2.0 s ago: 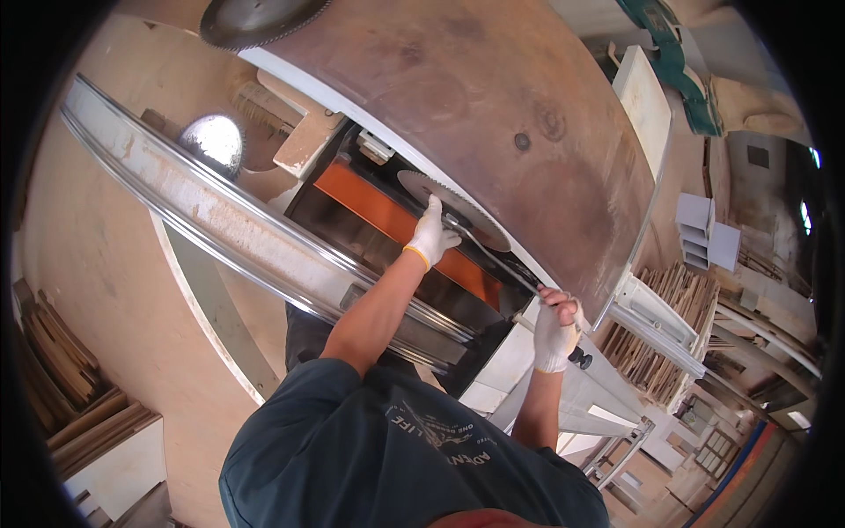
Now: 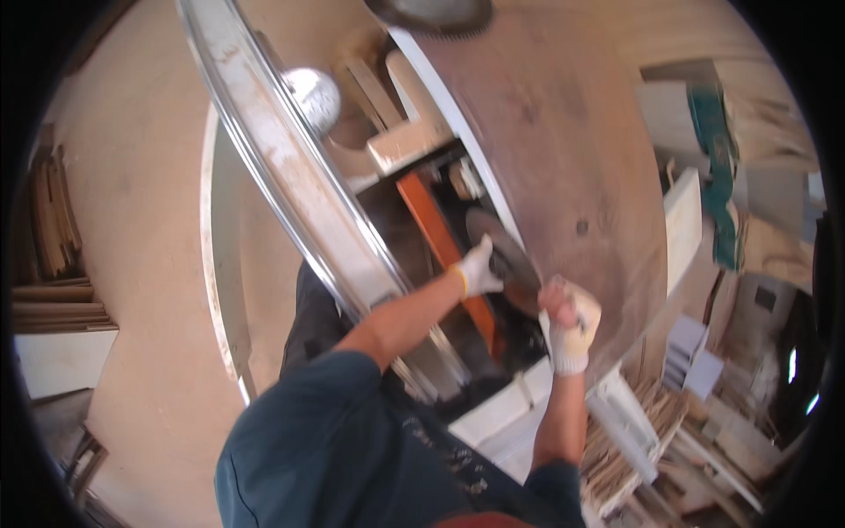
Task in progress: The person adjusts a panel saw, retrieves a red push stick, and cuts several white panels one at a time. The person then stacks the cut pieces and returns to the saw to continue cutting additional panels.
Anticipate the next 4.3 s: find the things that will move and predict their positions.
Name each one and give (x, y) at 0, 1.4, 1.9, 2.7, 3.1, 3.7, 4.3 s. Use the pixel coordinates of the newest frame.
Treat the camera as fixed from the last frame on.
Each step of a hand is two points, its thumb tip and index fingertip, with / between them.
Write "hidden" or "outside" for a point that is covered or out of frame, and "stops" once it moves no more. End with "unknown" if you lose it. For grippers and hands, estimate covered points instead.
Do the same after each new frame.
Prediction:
large flat steel ring wrench: (531, 288) (386, 161) (307, 141) (351, 113) (147, 107) (94, 204) (106, 271)
steel locking pin: (582, 227) hidden (574, 225) (359, 142) (152, 135) hidden hidden
dark-rimmed circular saw blade: (430, 9) (430, 9) (430, 9) (430, 9) outside (468, 9) (193, 15)
left hand: (492, 233)/(513, 253) (354, 191)/(364, 177) (293, 185)/(307, 189) (359, 111)/(383, 120) (161, 118)/(161, 117) (105, 207)/(103, 213) (118, 277)/(119, 278)
right hand: (542, 260)/(538, 275) (603, 202)/(608, 202) (567, 225)/(580, 228) (393, 193)/(394, 174) (407, 32)/(400, 34) (473, 22)/(452, 26) (205, 50)/(202, 70)

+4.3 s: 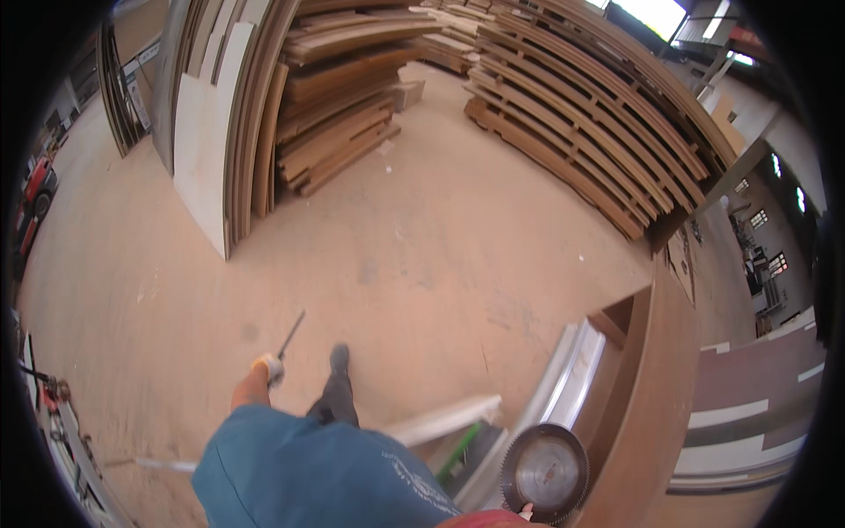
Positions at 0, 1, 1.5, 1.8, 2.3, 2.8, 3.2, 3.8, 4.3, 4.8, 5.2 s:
large flat steel ring wrench: (281, 351) (267, 296) (316, 263) (333, 271) (169, 205) (112, 253) (87, 288) (66, 327) hidden hidden hidden
steel locking pin: hidden hidden hidden hidden (195, 202) (117, 245) (74, 313) hidden hidden hidden hidden
dark-rimmed circular saw blade: (545, 473) (352, 76) (332, 74) hidden hidden hidden hidden hidden hidden hidden hidden
left hand: (281, 372)/(281, 378) (284, 306)/(282, 307) (340, 264)/(342, 266) (347, 267)/(352, 269) (179, 194)/(184, 207) (107, 233)/(115, 249) (82, 270)/(88, 275) (71, 406)/(76, 405) unknown
right hand: (517, 496)/(500, 490) (365, 97)/(363, 98) (336, 84)/(334, 92) (335, 105)/(346, 110) (203, 196)/(190, 199) (132, 241)/(131, 246) (134, 220)/(137, 218) (68, 321)/(70, 317) unknown

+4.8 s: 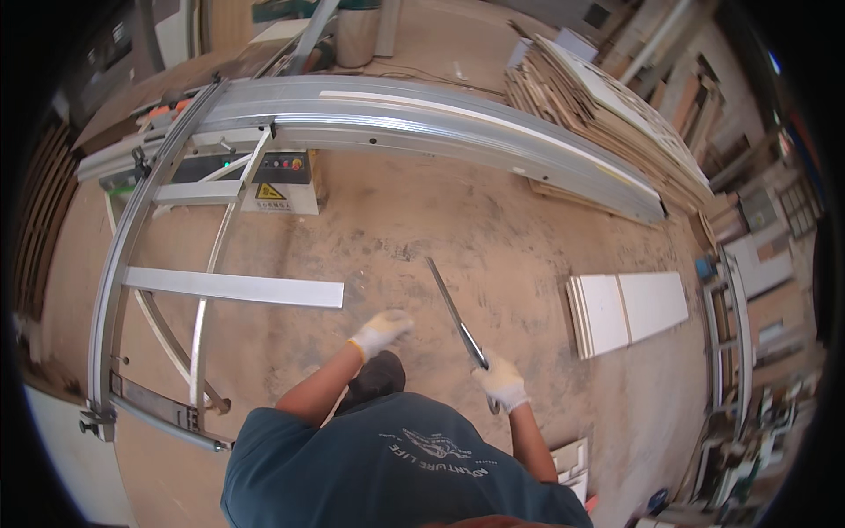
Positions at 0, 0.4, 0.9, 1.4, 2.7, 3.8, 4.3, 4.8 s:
large flat steel ring wrench: (461, 326) (455, 191) (393, 119) (328, 105) (414, 105) (419, 108) (413, 97) (408, 89)
steel locking pin: (473, 346) (468, 201) (410, 123) (344, 103) (425, 111) (451, 119) (450, 105) (444, 93)
aluminium sliding table with crosscut frame: (442, 121) (442, 121) (371, 123) (324, 132) (433, 142) (353, 146) (336, 154) (317, 162)
left hand: (411, 323)/(413, 324) (418, 196)/(419, 199) (263, 169)/(241, 162) (257, 178)/(238, 176) (415, 100)/(425, 105) (347, 133)/(344, 148) (319, 141)/(321, 158) (260, 152)/(265, 170)
right hand: (474, 371)/(480, 358) (475, 219)/(475, 217) (420, 134)/(418, 131) (351, 108)/(349, 109) (438, 119)/(436, 122) (454, 114)/(446, 120) (455, 99)/(446, 104) (448, 88)/(443, 92)

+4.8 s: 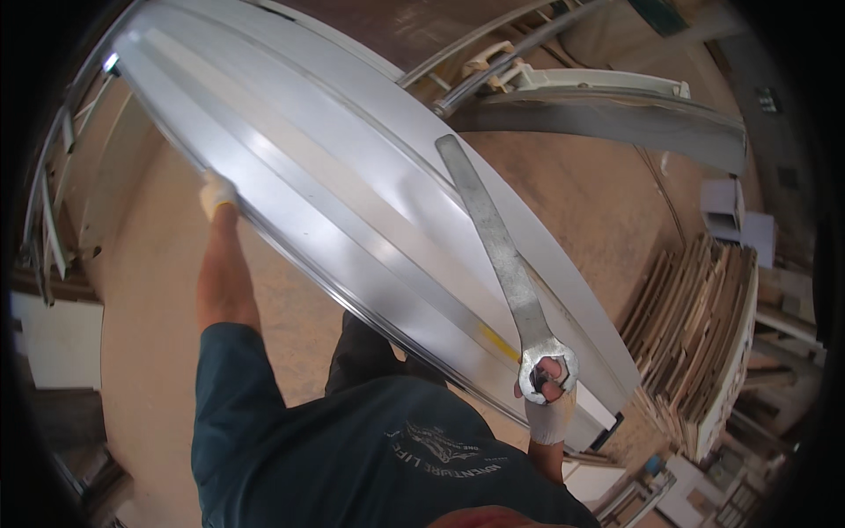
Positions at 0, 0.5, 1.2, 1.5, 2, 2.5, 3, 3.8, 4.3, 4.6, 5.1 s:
large flat steel ring wrench: (508, 268) (425, 333) (510, 338) (557, 325) (481, 279) (450, 230) (440, 218) (426, 208) (413, 213) (409, 211) (403, 205)
steel locking pin: (539, 379) (472, 430) (570, 454) (584, 405) (539, 292) (487, 216) (423, 205) (410, 226) (405, 228) (393, 218) (388, 195)
aluminium sliding table with crosscut frame: (330, 185) (359, 182) (316, 143) (377, 177) (265, 104) (206, 76) (194, 98) (210, 118) (213, 130) (212, 133) (210, 137)
left hand: (208, 168)/(220, 189) (172, 129)/(173, 147) (265, 215)/(252, 225) (479, 340)/(477, 313) (421, 255)/(396, 240) (336, 189)/(311, 179) (288, 152)/(266, 151) (276, 134)/(255, 140) (275, 131)/(253, 138) (270, 131)/(250, 136) (266, 130)/(248, 138)
right hand: (552, 389)/(548, 359) (482, 443)/(470, 417) (574, 463)/(565, 439) (588, 413)/(586, 397) (551, 323)/(543, 318) (497, 250)/(501, 261) (472, 205)/(468, 203) (441, 199)/(429, 199) (431, 198)/(424, 198) (418, 188)/(409, 190) (413, 168)/(406, 167)

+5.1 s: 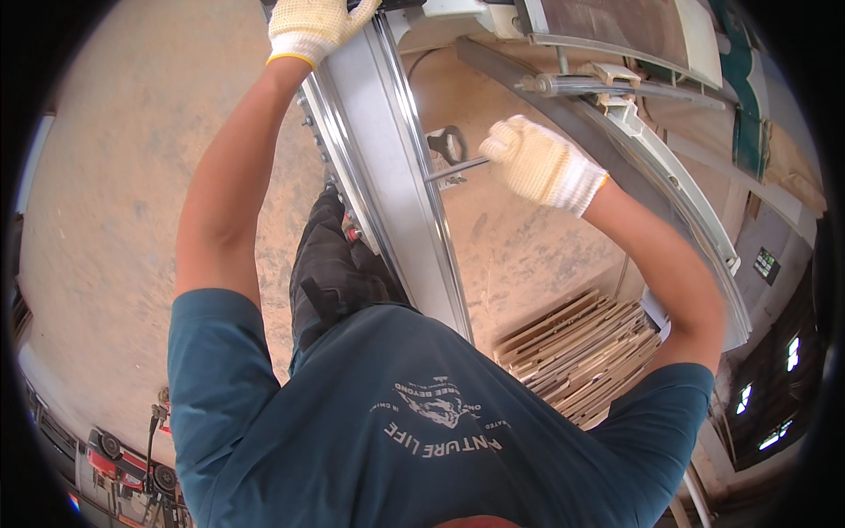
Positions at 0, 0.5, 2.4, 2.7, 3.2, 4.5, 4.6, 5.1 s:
rip fence with white base: (640, 178) (640, 178) (640, 178) (640, 178) (640, 178) (704, 69) (714, 16) outside
red push stick: hidden hidden (633, 146) (633, 146) (633, 146) (633, 114) (632, 111) (597, 52)
left hand: outside (370, 3)/outside (387, 163)/(384, 129) (462, 329)/(474, 316) (470, 318)/(460, 306) (733, 245)/(751, 262) (752, 184)/(773, 191) (572, 154)/(555, 155)
right hand: (504, 165)/(497, 156) (472, 170)/(469, 169) (373, 351)/(371, 349) (380, 385)/(379, 380) (380, 400)/(381, 398) (760, 228)/(766, 223) (783, 177)/(785, 174) unknown

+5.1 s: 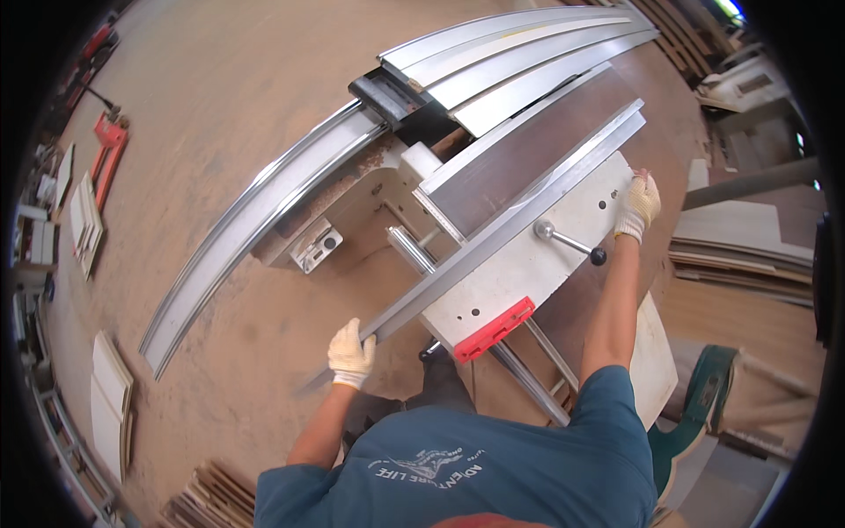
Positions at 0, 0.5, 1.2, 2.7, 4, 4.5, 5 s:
rip fence with white base: (508, 244) (489, 270) (491, 258) (462, 261) hidden hidden hidden
red push stick: (495, 330) (501, 348) (514, 359) (510, 334) hidden hidden hidden
left hand: (369, 339)/(355, 322) (440, 374)/(431, 366) (436, 350)/(436, 352) (420, 342)/(412, 341) (198, 447)/(200, 442) (248, 496)/(255, 493) (114, 415)/(118, 415)
right hand: (641, 171)/(633, 175) (553, 282)/(557, 259) (512, 288)/(502, 285) (518, 261)/(504, 268) (169, 341)/(169, 336) (117, 437)/(117, 438) (130, 302)/(135, 305)

